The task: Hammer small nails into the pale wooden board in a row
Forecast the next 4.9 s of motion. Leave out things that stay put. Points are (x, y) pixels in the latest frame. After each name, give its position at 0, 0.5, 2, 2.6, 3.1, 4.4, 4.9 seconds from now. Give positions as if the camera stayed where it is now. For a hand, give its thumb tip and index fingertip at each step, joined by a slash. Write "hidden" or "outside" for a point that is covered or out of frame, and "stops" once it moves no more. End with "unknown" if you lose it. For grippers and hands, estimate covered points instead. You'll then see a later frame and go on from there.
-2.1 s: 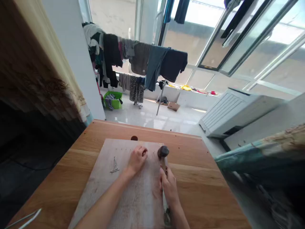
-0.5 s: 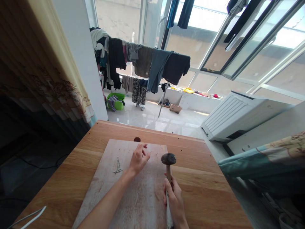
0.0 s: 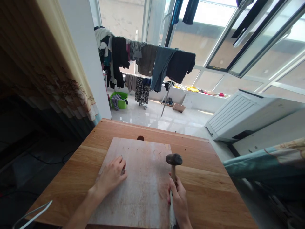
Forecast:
black rubber mallet with wooden handle: (173, 172) (174, 172) (172, 169) (156, 160) (160, 172) (159, 172) (158, 169)
left hand: (123, 170)/(124, 172) (126, 170)/(128, 172) (148, 151)/(150, 148) (147, 152)/(150, 147) (140, 153)/(143, 152) (142, 148)/(144, 147) (142, 150)/(144, 146)
right hand: (171, 178)/(167, 176) (170, 178)/(168, 174) (169, 175)/(166, 170) (152, 165)/(152, 166) (157, 181)/(155, 179) (156, 181)/(156, 177) (155, 177)/(153, 176)

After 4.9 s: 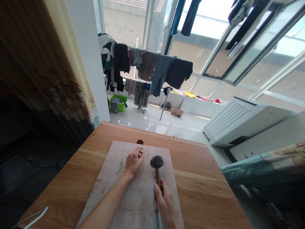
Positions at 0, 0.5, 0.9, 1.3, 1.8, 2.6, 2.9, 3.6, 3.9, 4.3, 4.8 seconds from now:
black rubber mallet with wooden handle: (157, 174) (149, 163) (155, 178) (154, 177) (153, 177) (154, 177) (149, 167) (153, 173) stops
left hand: (142, 154)/(144, 150) (142, 155)/(144, 149) (134, 161)/(138, 158) (118, 173)/(126, 173) (120, 171)/(125, 173) (137, 152)/(138, 153) (137, 153)/(138, 151) (129, 154)/(129, 154) (115, 170)/(115, 170) (115, 174)/(115, 177) (115, 173)/(120, 177)
right hand: (155, 182)/(153, 181) (145, 169)/(146, 173) (153, 187)/(151, 183) (152, 186)/(150, 182) (152, 186)/(151, 182) (152, 187)/(151, 182) (147, 175)/(145, 174) (151, 181)/(148, 179) stops

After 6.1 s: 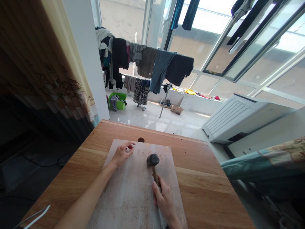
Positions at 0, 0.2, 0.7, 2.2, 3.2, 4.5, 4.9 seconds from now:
black rubber mallet with wooden handle: (154, 172) (155, 172) (152, 171) (149, 173) (149, 173) (138, 156) (134, 157)
small steel nail: hidden hidden hidden (123, 165) (128, 149) stops
left hand: (132, 150)/(134, 146) (133, 149)/(134, 149) (132, 150)/(134, 150) (119, 166)/(120, 169) (128, 148)/(128, 150) (128, 150)/(129, 151) (128, 150)/(127, 153)
right hand: (153, 181)/(151, 176) (153, 181)/(151, 176) (151, 180)/(149, 175) (148, 181)/(145, 178) (147, 183)/(146, 176) (135, 162)/(134, 164) (130, 163)/(130, 164)

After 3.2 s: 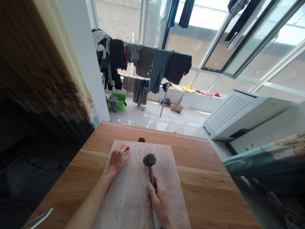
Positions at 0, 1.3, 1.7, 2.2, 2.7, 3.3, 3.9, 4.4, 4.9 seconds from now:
black rubber mallet with wooden handle: (151, 172) (139, 156) (135, 157) (145, 171) (147, 170) (146, 171) (138, 164) (135, 159) (159, 178)
left hand: (129, 149)/(129, 151) (129, 150)/(130, 151) (129, 151)/(128, 154) (125, 163)/(124, 162) (123, 152)/(125, 151) (124, 149)/(125, 150) (124, 149)/(125, 144) stops
right hand: (149, 183)/(148, 176) (136, 163)/(135, 164) (131, 163)/(131, 164) (144, 180)/(142, 175) (144, 179)/(142, 174) (144, 180)/(142, 175) (135, 171)/(134, 172) (132, 164)/(130, 164) (154, 180)/(151, 189)

